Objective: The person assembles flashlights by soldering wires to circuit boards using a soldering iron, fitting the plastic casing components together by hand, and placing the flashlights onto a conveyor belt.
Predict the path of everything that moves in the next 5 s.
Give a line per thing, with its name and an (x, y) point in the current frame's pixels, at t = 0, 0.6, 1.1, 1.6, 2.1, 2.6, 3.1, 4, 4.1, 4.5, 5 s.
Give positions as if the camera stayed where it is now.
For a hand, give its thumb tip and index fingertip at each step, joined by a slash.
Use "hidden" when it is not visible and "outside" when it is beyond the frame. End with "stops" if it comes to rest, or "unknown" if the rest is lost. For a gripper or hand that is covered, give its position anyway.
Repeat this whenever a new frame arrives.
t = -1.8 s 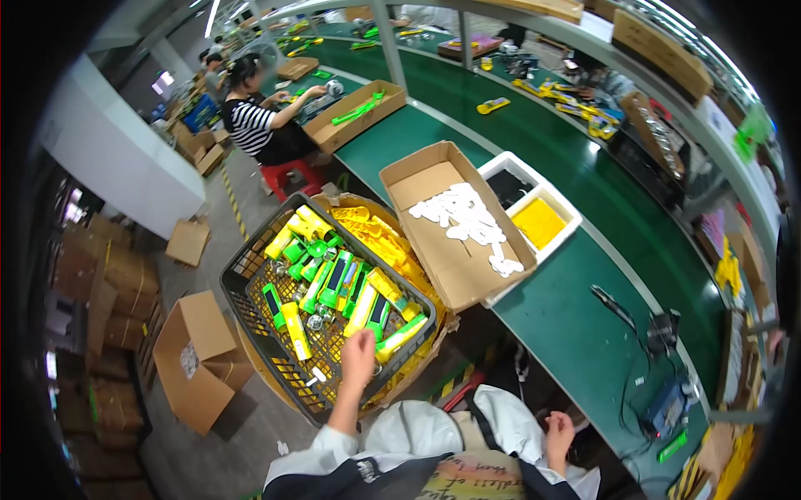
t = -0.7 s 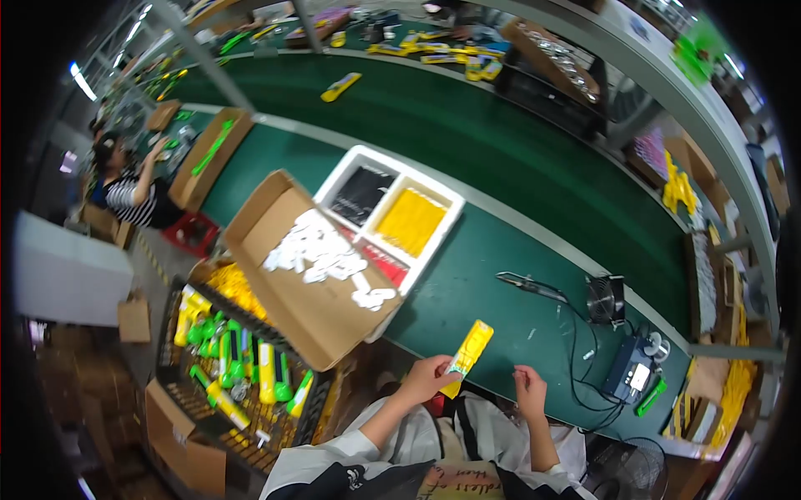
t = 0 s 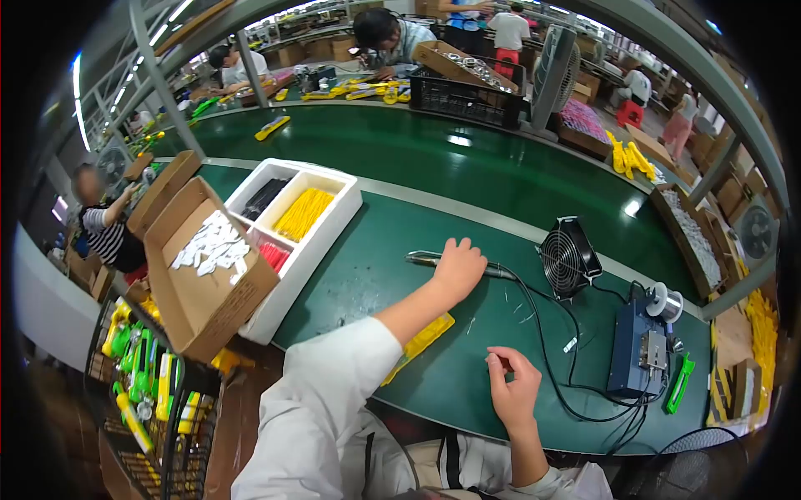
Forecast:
soldering iron: (461, 265) (500, 287) (512, 291) (523, 296) (544, 325) (534, 303) (535, 302) (528, 305) (527, 306) (531, 307) (541, 306)
left hand: (472, 269)/(473, 267) (503, 305)/(504, 301) (271, 197)/(265, 191) (266, 197)/(266, 199) (267, 199)/(267, 199) (266, 192)/(270, 191) (272, 193)/(273, 193) (267, 206)/(260, 199) (267, 201)/(258, 194) (256, 178)/(256, 178) (250, 183)/(248, 181)
right hand: (494, 357)/(490, 353) (529, 294)/(506, 283) (548, 300)/(528, 287) (555, 297)/(533, 289) (561, 321)/(549, 318) (550, 299)/(544, 295) (549, 297)/(538, 296) (543, 304)/(537, 300) (544, 304)/(537, 302) (550, 304)/(538, 302) (555, 302)/(544, 301)

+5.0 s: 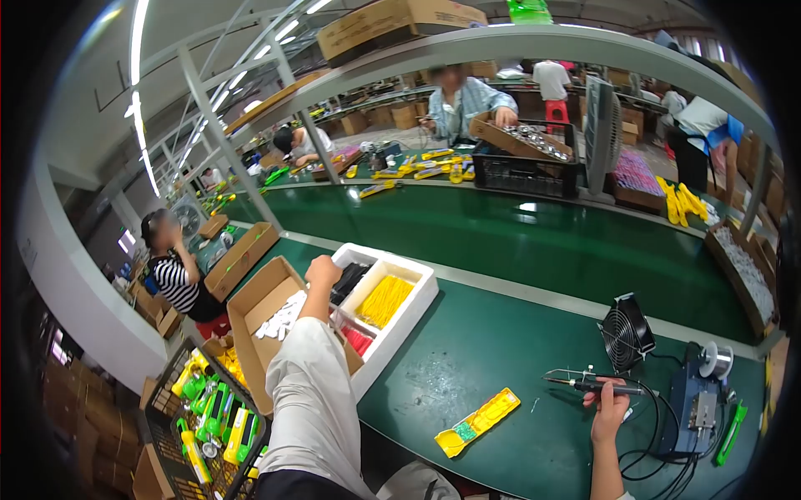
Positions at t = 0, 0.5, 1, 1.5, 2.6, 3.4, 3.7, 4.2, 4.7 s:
soldering iron: (597, 385) (596, 385) (598, 386) (595, 387) (592, 392) (589, 392) (592, 393) (595, 392) (543, 429)
short black wire: hidden hidden hidden hidden (445, 414) (451, 423) (453, 425) (453, 424) (455, 439)
left hand: (332, 269)/(329, 266) (334, 279)/(327, 274) (336, 281)/(332, 274) (337, 267)/(337, 265) (433, 422)/(434, 418) (439, 428)/(437, 424) (441, 430)/(438, 427) (442, 434)/(438, 431) (445, 448)/(439, 444)
right hand: (609, 381)/(600, 380) (607, 381)/(598, 380) (607, 382)/(599, 381) (606, 380)/(599, 380) (592, 388)/(601, 382) (593, 387)/(599, 384) (597, 388)/(602, 384) (601, 386)/(605, 381) (550, 423)/(562, 422)

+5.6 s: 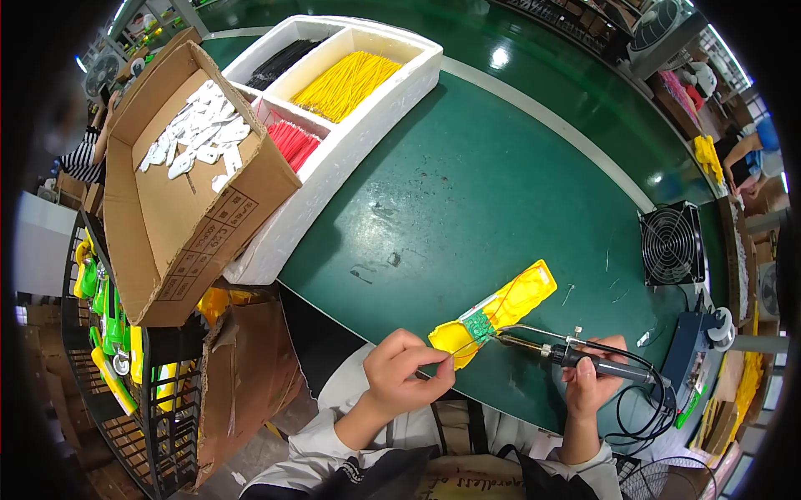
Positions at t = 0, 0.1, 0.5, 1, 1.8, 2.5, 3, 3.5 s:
soldering iron: (588, 355) (586, 355) (578, 356) (578, 357) (630, 352) (653, 338) (662, 339) (667, 342)

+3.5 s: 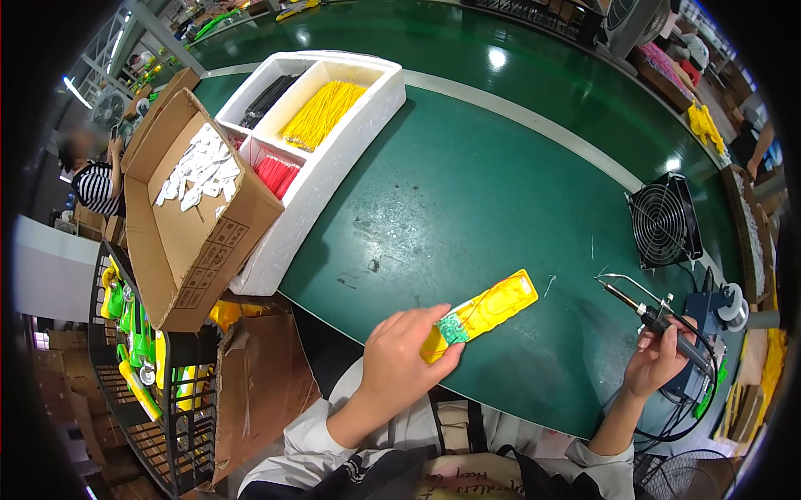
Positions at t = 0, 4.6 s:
soldering iron: (661, 326) (445, 215)

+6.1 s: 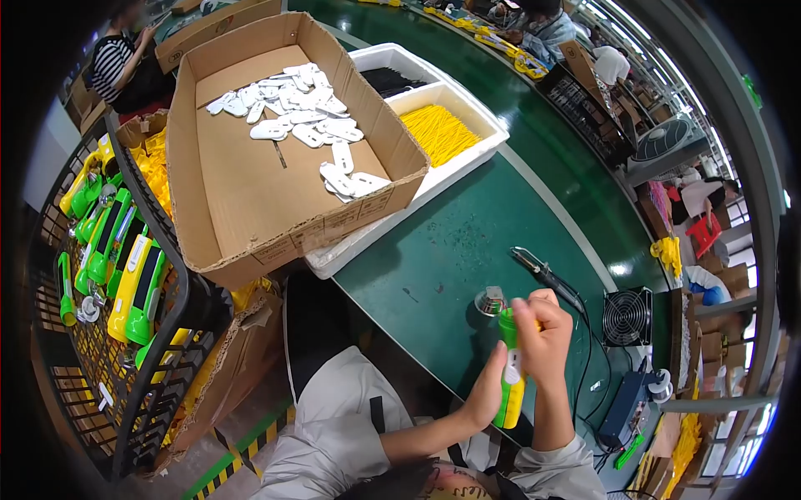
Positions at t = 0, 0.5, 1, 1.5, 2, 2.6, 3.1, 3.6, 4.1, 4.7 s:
left hand: (499, 347)/(520, 341) (521, 353)/(522, 335) (484, 339)/(510, 336) (485, 343)/(510, 338) (487, 335)/(520, 341) (515, 353)/(511, 333) (465, 418)/(466, 406) (497, 357)/(502, 342) (479, 356)/(485, 349) (474, 395)/(482, 387)
right hand: (518, 303)/(524, 325) (541, 329)/(551, 325) (495, 301)/(501, 322) (494, 304)/(503, 324) (528, 304)/(538, 324) (498, 319)/(524, 321) (476, 409)/(486, 385) (461, 435)/(460, 415) (513, 415)/(513, 400) (540, 398)/(542, 386)

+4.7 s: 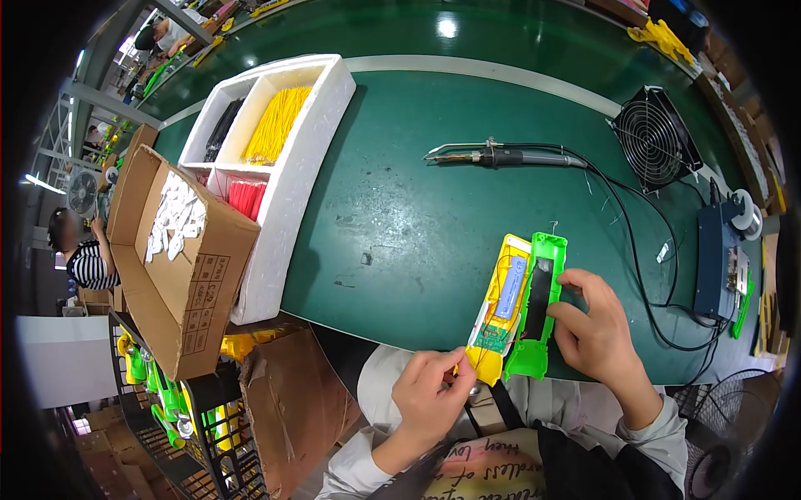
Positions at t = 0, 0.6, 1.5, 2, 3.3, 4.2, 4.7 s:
soldering iron: (507, 157) (507, 157) (507, 157) (507, 157) (637, 214) (643, 233) (608, 278)
yellow and green flashlight: (517, 307) (521, 313) (471, 274) (477, 268) stops
left hand: (462, 360)/(459, 350) (471, 355)/(469, 339) (509, 340)/(513, 320) (498, 178)/(500, 154) (488, 315)/(489, 299) (498, 305)/(501, 294) (499, 304)/(500, 295)
right hand: (565, 324)/(556, 311) (531, 356)/(535, 326) (506, 279)/(477, 275) (572, 232)/(565, 218) (663, 208)/(650, 196) (669, 233)/(659, 217) (618, 280)/(630, 254)

